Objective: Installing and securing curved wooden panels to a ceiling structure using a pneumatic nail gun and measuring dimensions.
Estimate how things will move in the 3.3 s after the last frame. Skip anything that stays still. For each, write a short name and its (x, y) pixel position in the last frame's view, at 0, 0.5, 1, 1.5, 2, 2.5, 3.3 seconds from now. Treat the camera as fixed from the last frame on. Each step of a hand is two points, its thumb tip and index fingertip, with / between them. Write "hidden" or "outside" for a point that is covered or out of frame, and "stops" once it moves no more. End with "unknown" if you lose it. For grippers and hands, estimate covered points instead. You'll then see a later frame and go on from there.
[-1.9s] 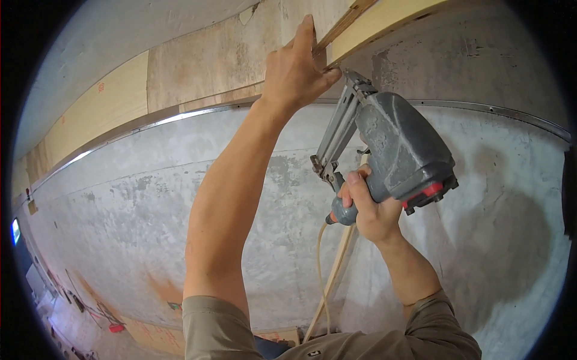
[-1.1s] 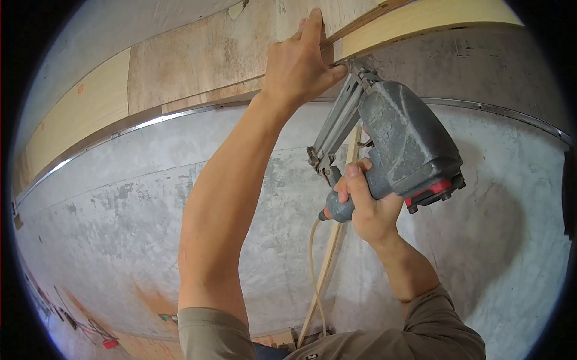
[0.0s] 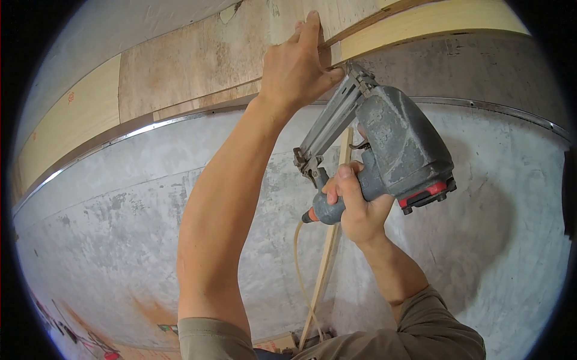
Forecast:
gray pneumatic nail gun: (383, 149) (381, 148) (403, 172) (421, 197) (415, 198) (423, 207) (455, 257)
left hand: (337, 70)/(312, 15) (333, 72)/(311, 17) (329, 73)/(308, 16) (341, 93)/(337, 56) (346, 99)/(335, 54) (345, 95)/(353, 85) (367, 63)/(365, 73)
right hand: (340, 165)/(340, 187) (341, 163)/(341, 172) (362, 188)/(362, 198) (391, 207)/(387, 216) (388, 211)/(387, 219) (397, 216)/(397, 223) (426, 254)/(423, 261)

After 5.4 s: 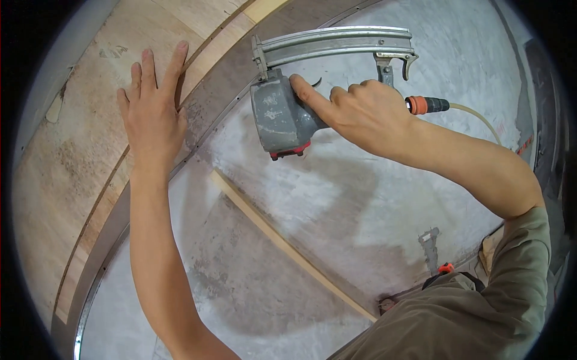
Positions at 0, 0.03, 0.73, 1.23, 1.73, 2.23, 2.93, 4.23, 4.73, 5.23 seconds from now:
gray pneumatic nail gun: (311, 94) (312, 94) (310, 90) (310, 90) (310, 90) (311, 95) (309, 90) (387, 162) (339, 52) (341, 52)
left hand: (167, 99)/(188, 44) (166, 99)/(188, 44) (164, 100)/(188, 46) (164, 102)/(186, 45) (164, 102)/(186, 47) (165, 101)/(189, 45) (165, 103)/(187, 48) (208, 74)/(201, 25) (224, 58)/outside (223, 62)/outside

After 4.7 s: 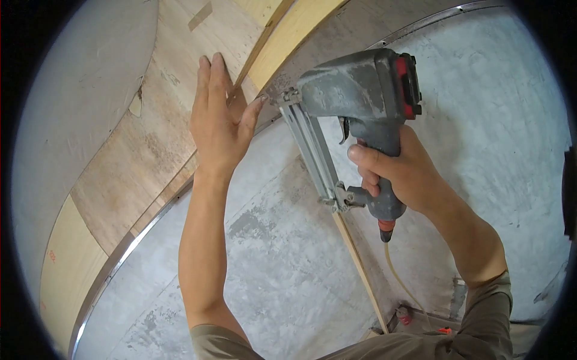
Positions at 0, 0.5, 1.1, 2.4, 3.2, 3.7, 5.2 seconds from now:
gray pneumatic nail gun: (361, 117) (361, 119) (337, 120) (390, 214) (396, 213) (391, 211) (357, 156)
left hand: (255, 99)/(216, 56) (255, 103)/(207, 56) (241, 116)/(195, 73) (261, 119)/(239, 96) (230, 100)/(245, 102) (242, 94)/(248, 100) (263, 86)/(266, 105)
right hand: (351, 153)/(363, 165) (347, 150)/(359, 165) (335, 151)/(339, 158) (384, 233)/(386, 229) (388, 229)/(392, 229) (385, 230)/(388, 229) (374, 154)/(381, 152)

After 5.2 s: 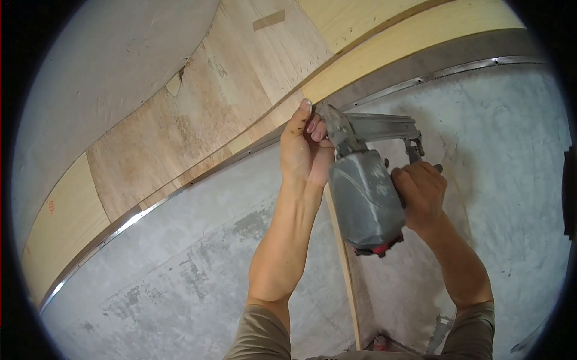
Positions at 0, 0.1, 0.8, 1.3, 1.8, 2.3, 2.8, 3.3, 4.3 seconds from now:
gray pneumatic nail gun: (374, 180) (380, 188) (435, 205) (459, 229) (454, 267) (441, 275) (409, 297) hidden hidden
left hand: (305, 99)/(304, 117) (301, 103)/(304, 115) (320, 137)/(310, 101) (338, 153)/(331, 144) (298, 105)/(259, 57) (264, 131)/(249, 94) (168, 190)/(160, 172) (203, 230)/(201, 227) (316, 147)/(288, 104)
right hand: (389, 181)/(396, 181) (394, 188)/(403, 187) (410, 221)/(412, 230) (436, 243)/(434, 254) (443, 287)/(448, 286) (431, 293)/(437, 291) (411, 311)/(417, 303) (418, 310)/(422, 305) (396, 309)/(398, 304)

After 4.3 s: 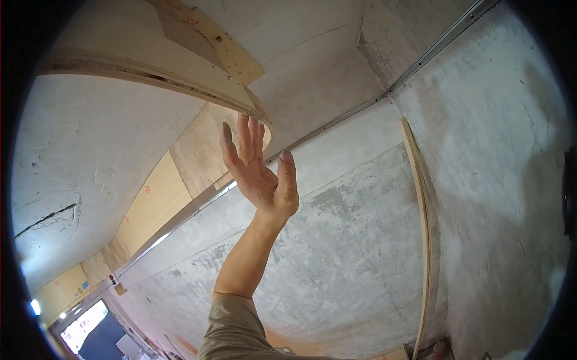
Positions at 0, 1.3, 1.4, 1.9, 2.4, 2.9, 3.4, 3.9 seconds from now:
gray pneumatic nail gun: hidden (457, 311) (453, 319) (447, 317) (443, 304) (264, 165) (257, 148) (257, 145)
left hand: (283, 149)/(224, 125) (402, 334)/(402, 318) (396, 336)/(395, 320) (443, 278)/(449, 277) (462, 255)/(463, 273) (321, 80)/(345, 68) (314, 62)/(319, 31) (314, 60)/(320, 27)
right hand: (448, 328)/(453, 323) (457, 317)/(449, 331) (457, 320)/(447, 336) (453, 315)/(448, 326) (437, 304)/(443, 302) (276, 192)/(303, 171) (267, 153)/(285, 167) (274, 156)/(290, 160)

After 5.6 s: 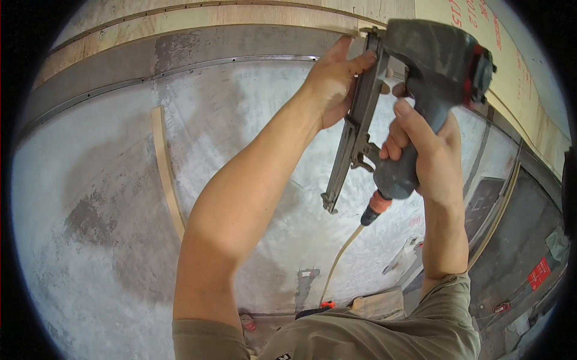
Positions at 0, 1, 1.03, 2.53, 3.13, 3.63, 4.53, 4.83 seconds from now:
gray pneumatic nail gun: (413, 94) (306, 204) (304, 207) (266, 241) (261, 209) (282, 120) (262, 353) outside
left hand: (373, 52)/(373, 41) (273, 177)/(262, 185) (267, 183)/(255, 188) (241, 264)/(212, 255) (211, 197)/(169, 167) outside outside/(259, 357) outside
right hand: (397, 101)/(393, 113) (310, 203)/(298, 195) (307, 205)/(295, 198) (271, 237)/(257, 236) (262, 208)/(258, 208) (285, 131)/(265, 118) (251, 319)/(247, 322) (290, 340)/(289, 341)

